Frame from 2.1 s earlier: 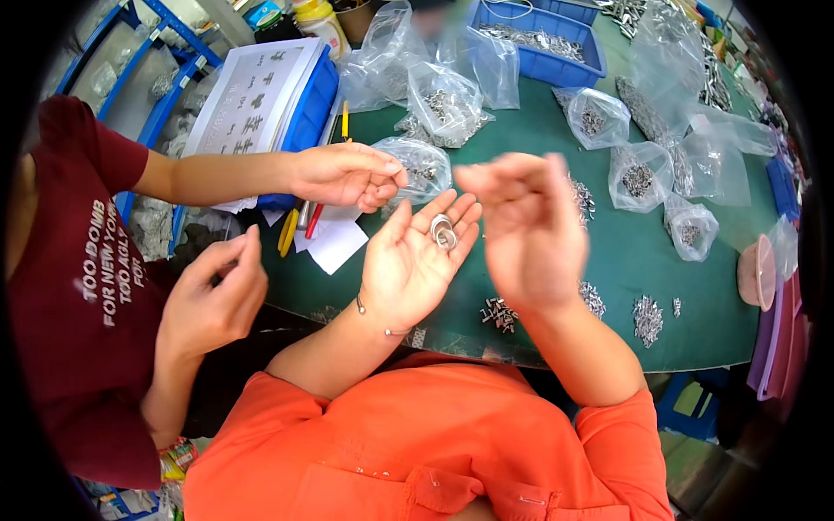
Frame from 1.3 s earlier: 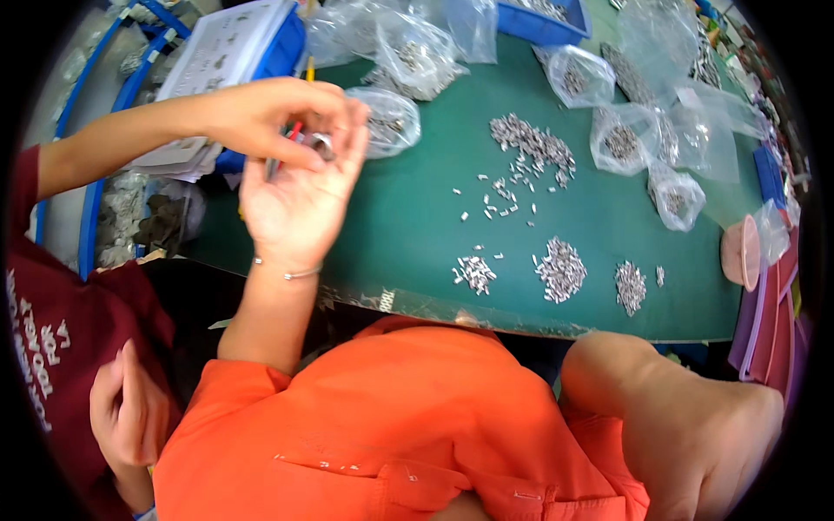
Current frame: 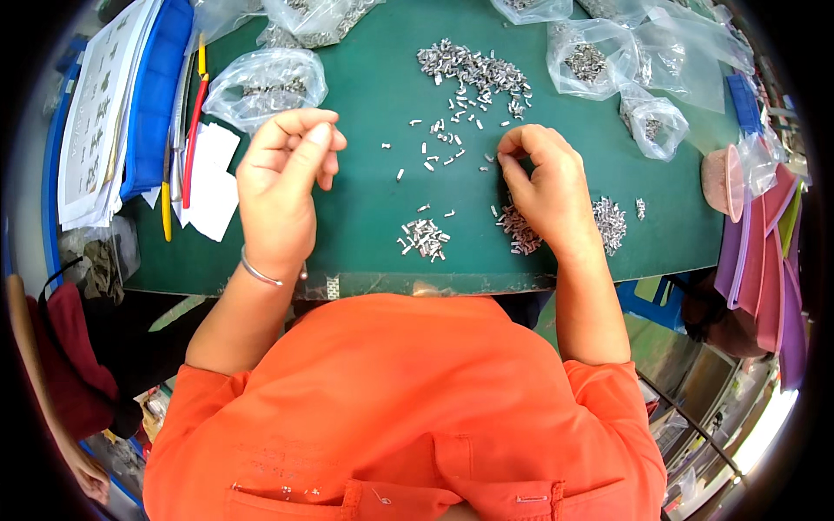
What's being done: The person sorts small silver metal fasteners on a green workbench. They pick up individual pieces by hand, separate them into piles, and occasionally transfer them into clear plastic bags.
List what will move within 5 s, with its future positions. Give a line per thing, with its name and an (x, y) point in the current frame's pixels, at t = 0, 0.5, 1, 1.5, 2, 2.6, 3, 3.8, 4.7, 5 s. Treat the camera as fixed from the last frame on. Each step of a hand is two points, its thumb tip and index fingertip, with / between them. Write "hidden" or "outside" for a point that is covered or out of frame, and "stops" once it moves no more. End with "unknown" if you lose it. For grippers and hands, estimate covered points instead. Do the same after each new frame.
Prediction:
small silver fastener: (400, 173) (400, 173) (400, 173) (400, 173) (400, 173) (400, 173) (400, 173) (400, 173) (389, 154) (385, 148)
left hand: (318, 127)/(331, 116) (350, 139)/(354, 129) (351, 140)/(356, 132) (350, 142)/(354, 134) (352, 141)/(356, 130) (357, 143)/(360, 132) (357, 143)/(363, 132) (360, 143)/(366, 131) (389, 176)/(388, 170) (385, 151)/(386, 144)
right hand: (511, 158)/(512, 153) (499, 164)/(502, 156) (498, 153)/(503, 149) (498, 153)/(503, 149) (473, 173)/(473, 168) (465, 180)/(465, 180) (452, 214)/(453, 210) (466, 165)/(464, 160) (446, 177)/(440, 169) (431, 165)/(429, 159)

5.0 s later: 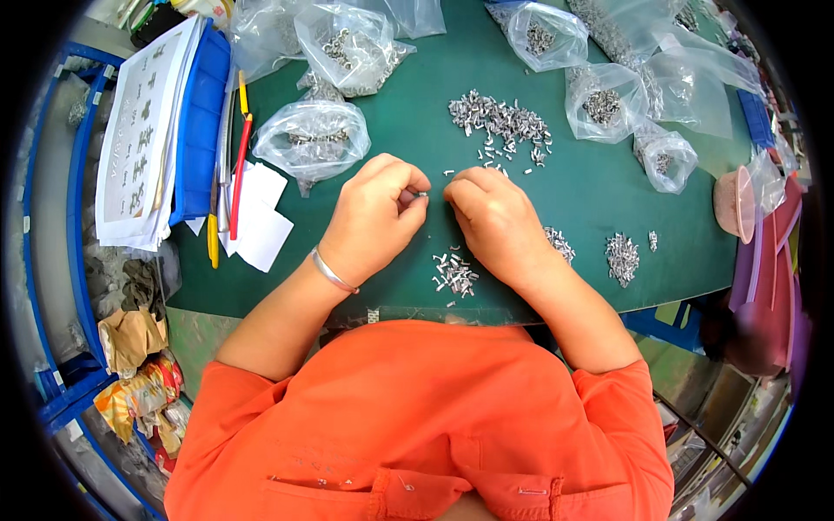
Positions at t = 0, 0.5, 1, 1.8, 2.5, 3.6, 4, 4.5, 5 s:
small silver fastener: (422, 194) (448, 171) hidden hidden hidden hidden hidden hidden hidden
left hand: (421, 196)/(422, 190) (438, 172)/(437, 165) (441, 168)/(439, 166) (538, 251)/(547, 241) (448, 163)/(456, 155) (435, 188)/(438, 176) stops
right hand: (463, 208)/(461, 204) (535, 207)/(533, 199) (526, 211)/(529, 209) (638, 247)/(639, 242) (553, 212)/(555, 208) (557, 49)/(555, 42) outside (567, 150)/(557, 136) (560, 224)/(559, 217)

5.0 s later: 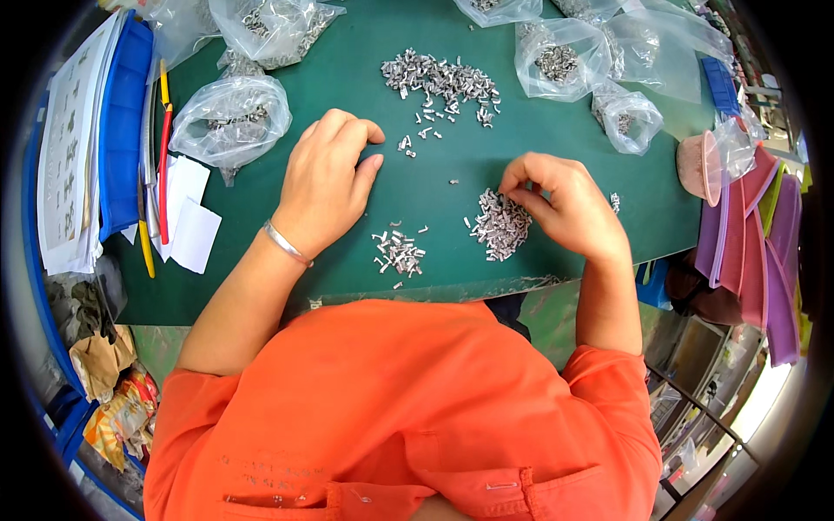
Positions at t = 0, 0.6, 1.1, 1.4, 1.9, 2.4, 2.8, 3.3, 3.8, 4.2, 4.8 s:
left hand: (371, 156)/(374, 139) (414, 164)/(416, 154) (401, 125)/(416, 108) (398, 131)/(407, 121) (406, 135)/(404, 131) (369, 132)/(379, 128) (358, 139)/(365, 132) (351, 174)/(352, 165) (374, 162)/(373, 157) stops
right hand: (515, 190)/(515, 183) (457, 152)/(451, 145) (443, 144)/(440, 135) (478, 146)/(479, 134) (481, 180)/(478, 172) (433, 139)/(430, 134) (424, 217)/(416, 212) (460, 115)/(459, 108) (436, 118)/(437, 116) (422, 131)/(422, 125) (520, 195)/(516, 189)

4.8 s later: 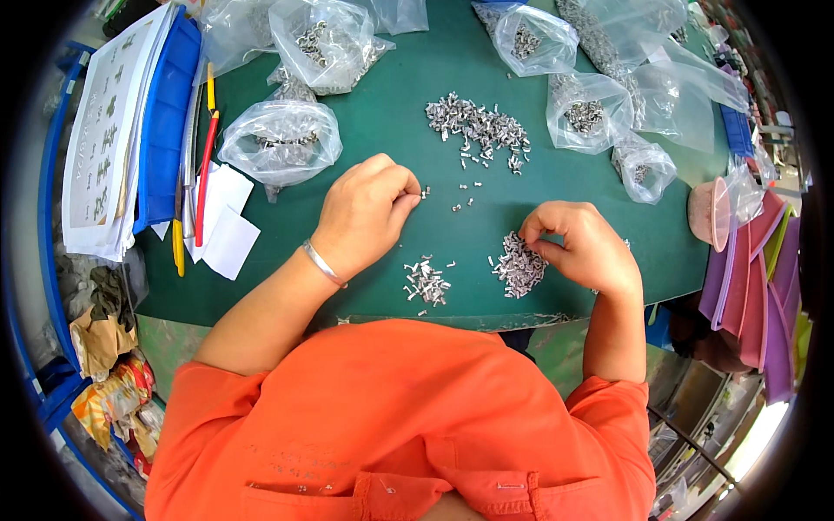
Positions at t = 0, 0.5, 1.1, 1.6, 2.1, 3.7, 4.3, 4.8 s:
right hand: (540, 238)/(537, 232) (493, 156)/(489, 151) (493, 168)/(495, 161) (476, 172)/(480, 169) (505, 27)/(495, 22) (488, 186)/(491, 177) (552, 235)/(549, 225) (543, 205)/(534, 195)

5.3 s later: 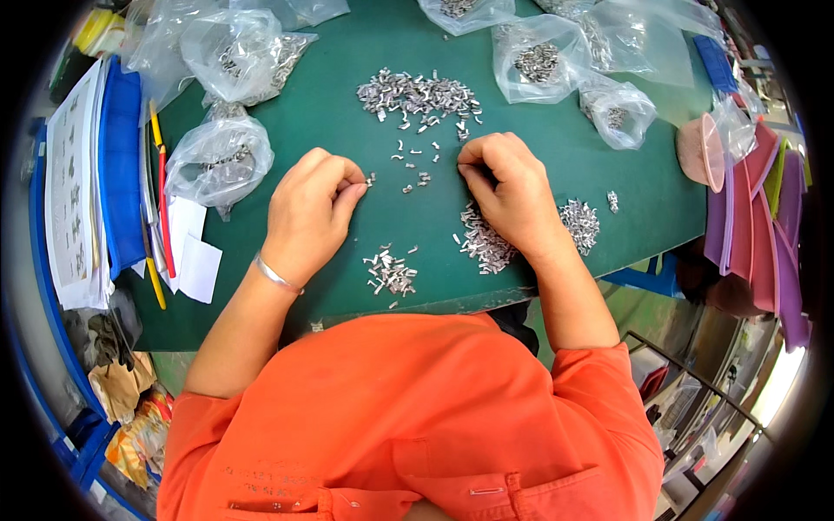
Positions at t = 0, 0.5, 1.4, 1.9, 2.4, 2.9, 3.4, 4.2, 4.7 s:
small silver fastener: hidden hidden (457, 162) (451, 162) (399, 202) (230, 71) hidden hidden hidden
small silver fastener: hidden hidden hidden hidden hidden (481, 150) (467, 155) (412, 236) hidden
left hand: (352, 185)/(350, 181) (348, 187)/(346, 184) (351, 187)/(349, 183) (353, 185)/(351, 181) (399, 210)/(392, 194) (219, 72)/(221, 60) (333, 194)/(335, 187) (349, 194)/(346, 188) (349, 194)/(347, 189)
right hand: (470, 168)/(472, 157) (574, 192)/(566, 179) (485, 160)/(477, 142) (462, 167)/(463, 157) (414, 198)/(414, 193) (521, 151)/(515, 145) (484, 160)/(483, 149) (427, 236)/(427, 228) (435, 240)/(429, 236)

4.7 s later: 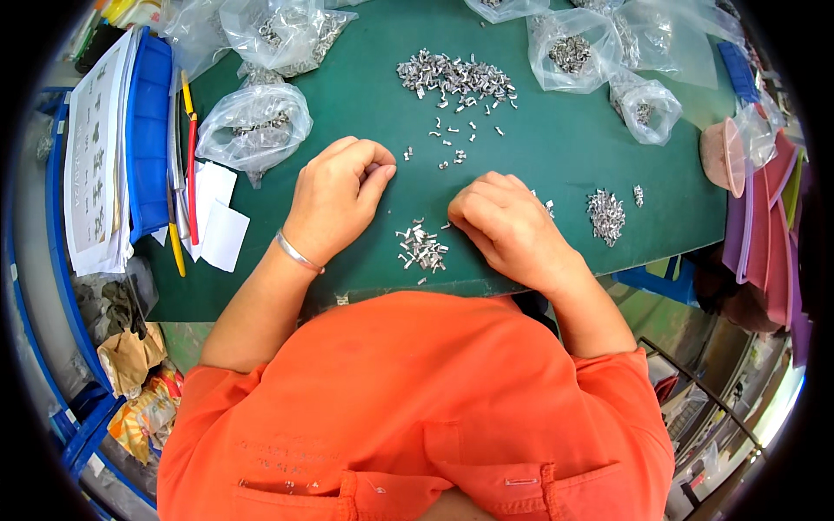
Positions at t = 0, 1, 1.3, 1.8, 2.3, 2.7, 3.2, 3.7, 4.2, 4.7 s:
small silver fastener: (499, 130) (501, 139) (512, 163) hidden hidden hidden hidden hidden hidden hidden
left hand: (385, 169)/(383, 163) (384, 175)/(383, 171) (419, 174)/(421, 164) (425, 144)/(428, 135) (435, 114)/(433, 105) (395, 127)/(399, 117) (269, 26)/(271, 13) (258, 33)/(256, 24) (412, 156)/(417, 141) (426, 135)/(429, 127)
right hand: (469, 219)/(464, 214) (511, 138)/(515, 135) (519, 164)/(525, 157) (498, 148)/(489, 143) (468, 104)/(460, 100) (485, 119)/(476, 109) (502, 139)/(491, 130) (478, 128)/(470, 119) (477, 114)/(469, 104) (467, 131)/(461, 124)

